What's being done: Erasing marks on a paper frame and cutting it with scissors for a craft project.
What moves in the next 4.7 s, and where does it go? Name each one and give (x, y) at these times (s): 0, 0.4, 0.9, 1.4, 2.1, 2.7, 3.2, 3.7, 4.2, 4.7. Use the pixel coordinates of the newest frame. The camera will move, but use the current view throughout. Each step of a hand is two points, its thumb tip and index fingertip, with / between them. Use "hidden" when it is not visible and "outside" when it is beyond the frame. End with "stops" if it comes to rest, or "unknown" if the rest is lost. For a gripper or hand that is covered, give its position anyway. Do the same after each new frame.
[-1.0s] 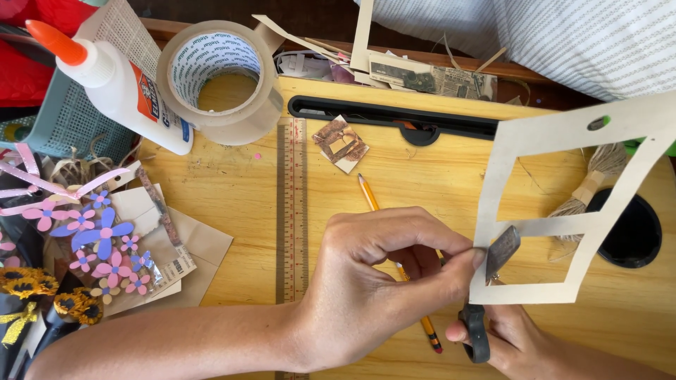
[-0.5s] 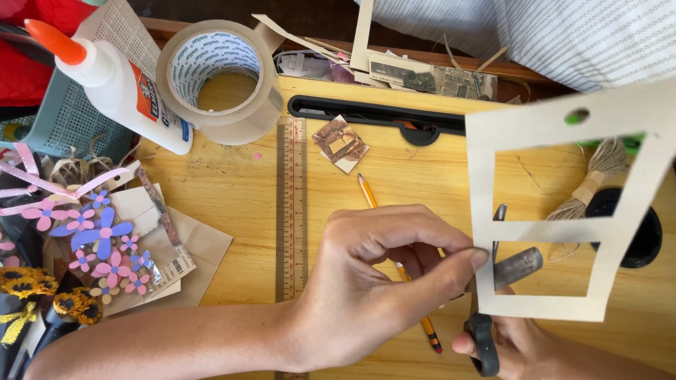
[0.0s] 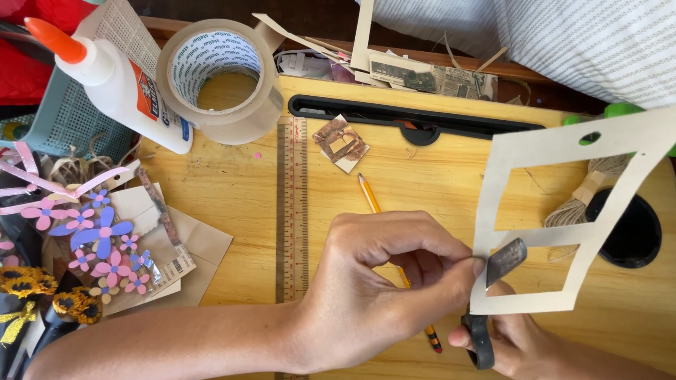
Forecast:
cream paper frame with two windows: (547, 234) (545, 236) (543, 237) (539, 243) (538, 241) (530, 235) (547, 186) (515, 136) (524, 166) (537, 207)
black-handled scissors: (483, 296) (481, 291) (481, 293) (480, 301) (481, 300) (479, 293) (488, 283) (503, 193) (510, 191) (520, 205)
left hand: (478, 265)/(472, 283) (476, 265)/(469, 283) (475, 265)/(466, 287) (473, 269)/(460, 293) (474, 269)/(465, 292) (471, 266)/(464, 288) (455, 235)/(466, 241) (442, 176)/(445, 184) (456, 190)/(456, 201) (453, 200)/(436, 221)
right hand: (455, 334)/(448, 288) (452, 330)/(458, 304) (451, 330)/(444, 302) (457, 338)/(449, 298) (461, 341)/(444, 294) (452, 335)/(445, 306) (463, 322)/(459, 251) (525, 221)/(526, 185) (528, 225)/(540, 188) (493, 253)/(504, 227)

